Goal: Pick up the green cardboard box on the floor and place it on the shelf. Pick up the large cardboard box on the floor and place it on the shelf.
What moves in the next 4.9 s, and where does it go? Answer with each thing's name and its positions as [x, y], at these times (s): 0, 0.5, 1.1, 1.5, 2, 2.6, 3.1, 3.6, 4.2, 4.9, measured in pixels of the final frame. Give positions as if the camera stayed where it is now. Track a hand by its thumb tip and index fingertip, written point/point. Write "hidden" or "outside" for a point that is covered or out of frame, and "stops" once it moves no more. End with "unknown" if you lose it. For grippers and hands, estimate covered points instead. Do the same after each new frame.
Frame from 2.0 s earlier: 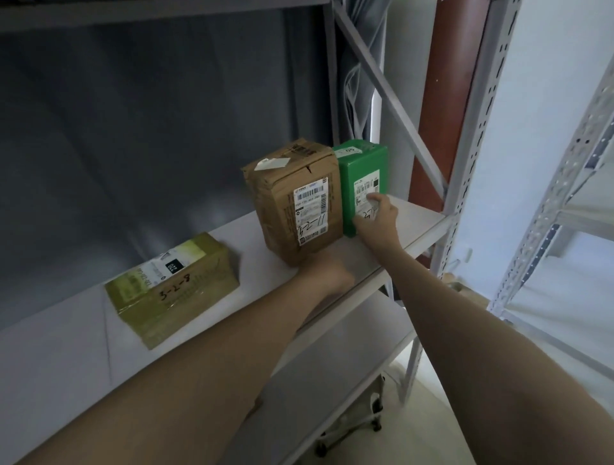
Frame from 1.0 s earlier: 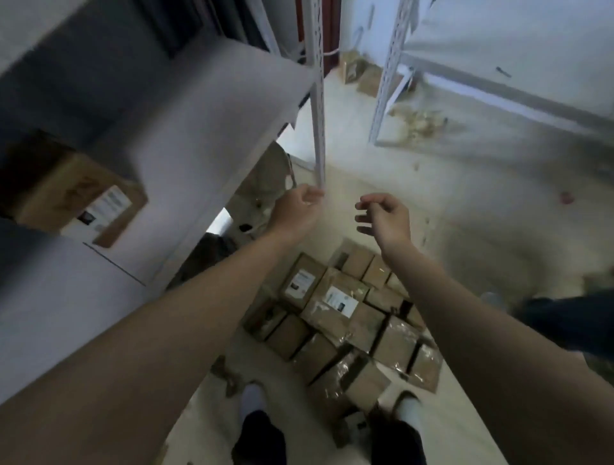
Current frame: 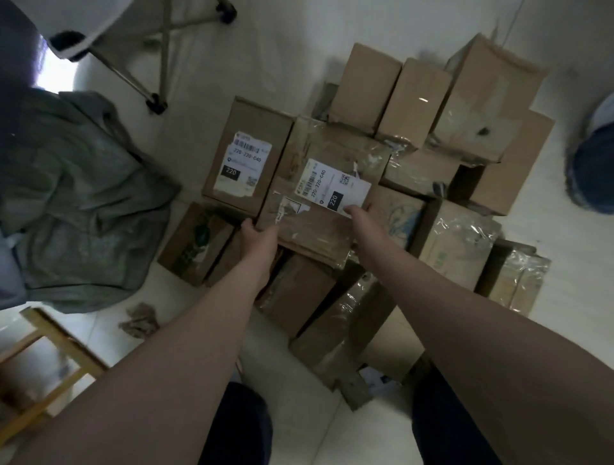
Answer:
left hand: [282, 225]/[254, 217] [282, 236]/[285, 238] unknown
right hand: [342, 208]/[350, 206] [371, 219]/[381, 214] outside unknown

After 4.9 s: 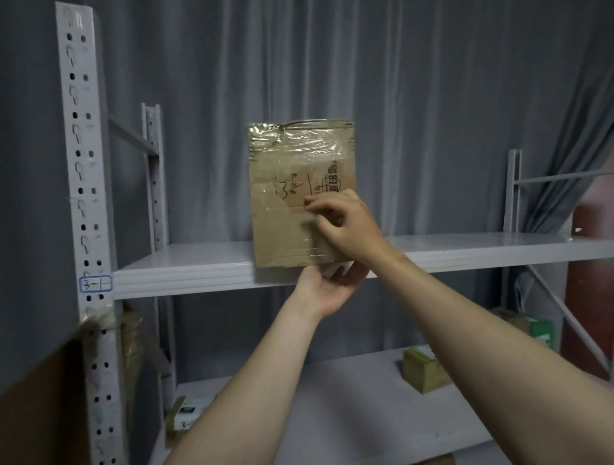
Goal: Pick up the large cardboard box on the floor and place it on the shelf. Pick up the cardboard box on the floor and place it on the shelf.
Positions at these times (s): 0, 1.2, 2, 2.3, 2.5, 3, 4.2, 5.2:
large taped cardboard box: [302, 194] [266, 194] [270, 198] [284, 216] [284, 216] hidden hidden hidden
left hand: [337, 250]/[348, 247] [219, 235]/[212, 222] [248, 225]/[248, 219] [370, 278]/[378, 271] [452, 361]/[464, 356] outside outside outside
right hand: [318, 216]/[306, 210] [257, 238]/[250, 232] [283, 230]/[275, 224] [420, 283]/[408, 277] [518, 387]/[503, 382] outside outside outside

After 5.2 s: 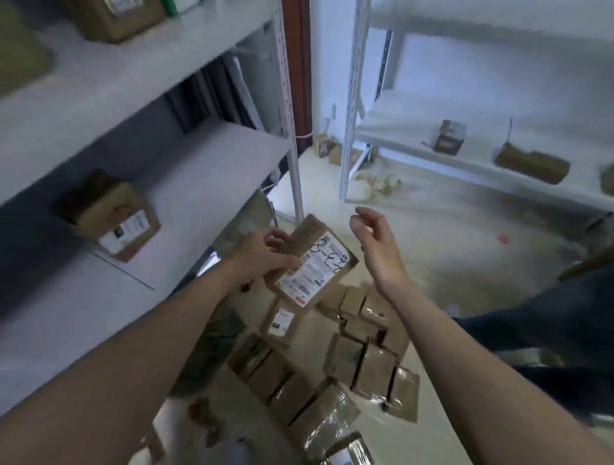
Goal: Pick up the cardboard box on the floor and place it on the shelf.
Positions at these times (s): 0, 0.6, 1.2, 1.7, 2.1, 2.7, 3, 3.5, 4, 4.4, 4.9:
small cardboard box marked 3-3-8: [312, 264] hidden outside [116, 271] [176, 231] [188, 197] [175, 188] [166, 192] stops
right hand: [350, 223]/[354, 212] outside/[67, 12] outside [153, 269]/[146, 246] [200, 241]/[201, 225] [195, 207]/[209, 197] [183, 200]/[199, 190] [197, 202]/[194, 198] [346, 297]/[337, 298] [363, 403]/[357, 406] [341, 423]/[334, 422]

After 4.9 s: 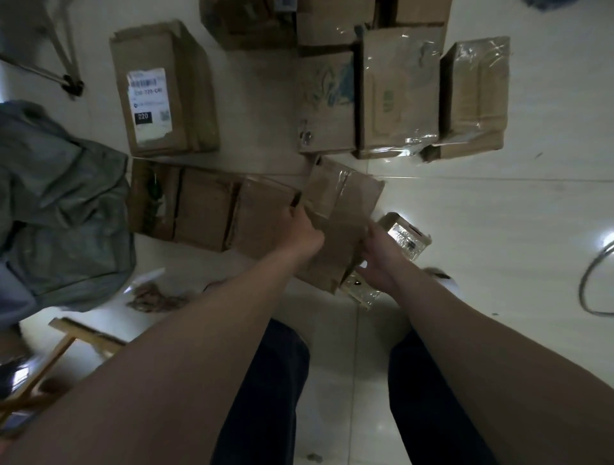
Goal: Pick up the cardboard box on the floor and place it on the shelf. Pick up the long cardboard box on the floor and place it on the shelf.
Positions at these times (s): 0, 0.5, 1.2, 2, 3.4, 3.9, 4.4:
long cardboard box marked 3-3-4: [336, 222] [331, 226] [235, 16] hidden hidden hidden hidden
left hand: [317, 236]/[305, 211] [308, 220]/[292, 207] outside/[151, 15] unknown
right hand: [360, 226]/[347, 230] [348, 212]/[338, 222] outside unknown

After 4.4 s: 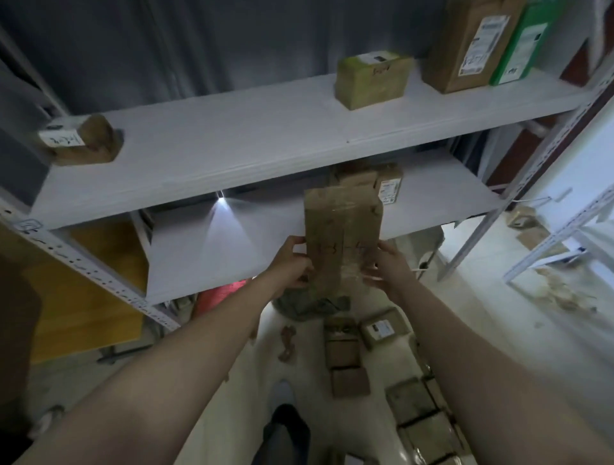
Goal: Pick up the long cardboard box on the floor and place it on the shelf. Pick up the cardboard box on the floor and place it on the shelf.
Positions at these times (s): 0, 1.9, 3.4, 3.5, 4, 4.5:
long cardboard box marked 3-3-4: [342, 240] [273, 201] hidden hidden [274, 205] [274, 205]
small cardboard box with blue-marked label: [350, 382] hidden [367, 385] [379, 381] [466, 332] outside
left hand: [311, 269]/[310, 243] [260, 246]/[265, 239] [356, 380]/[360, 377] [367, 378]/[369, 375] [438, 324]/[445, 319] [600, 212]/[572, 202]
right hand: [368, 256]/[363, 245] [283, 224]/[285, 224] [369, 375]/[375, 394] [375, 370]/[390, 394] [464, 322]/[485, 330] outside

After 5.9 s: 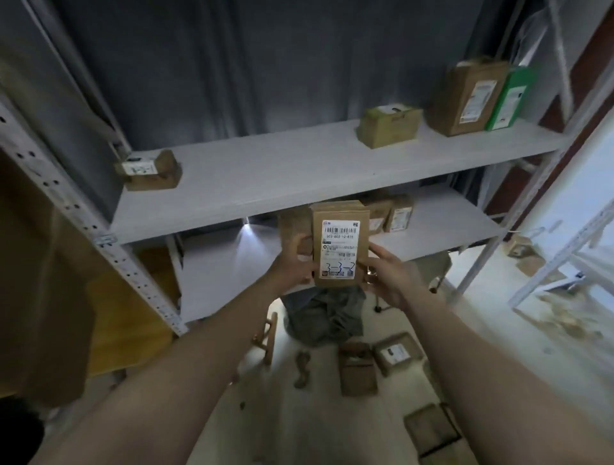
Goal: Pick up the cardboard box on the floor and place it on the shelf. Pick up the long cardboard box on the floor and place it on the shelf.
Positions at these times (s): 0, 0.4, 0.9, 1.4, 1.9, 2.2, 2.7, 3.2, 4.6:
small cardboard box with blue-marked label: [340, 244] [280, 268] [265, 267] [264, 252] [270, 242] [262, 242] [262, 242] hidden hidden
narrow cardboard box with shiny tape: outside outside outside outside outside outside outside outside [431, 373]
left hand: [329, 265]/[314, 236] [266, 289]/[257, 269] [257, 281]/[247, 268] [246, 273]/[245, 262] [239, 277]/[238, 270] [256, 283]/[259, 276] [360, 357]/[364, 355] [386, 461]/[389, 461] [432, 363]/[432, 356]
right hand: [359, 261]/[357, 245] [287, 283]/[284, 276] [278, 277]/[285, 273] [263, 265]/[270, 266] [273, 248]/[280, 249] [302, 268]/[300, 267] [413, 402]/[409, 403] outside [448, 390]/[441, 384]

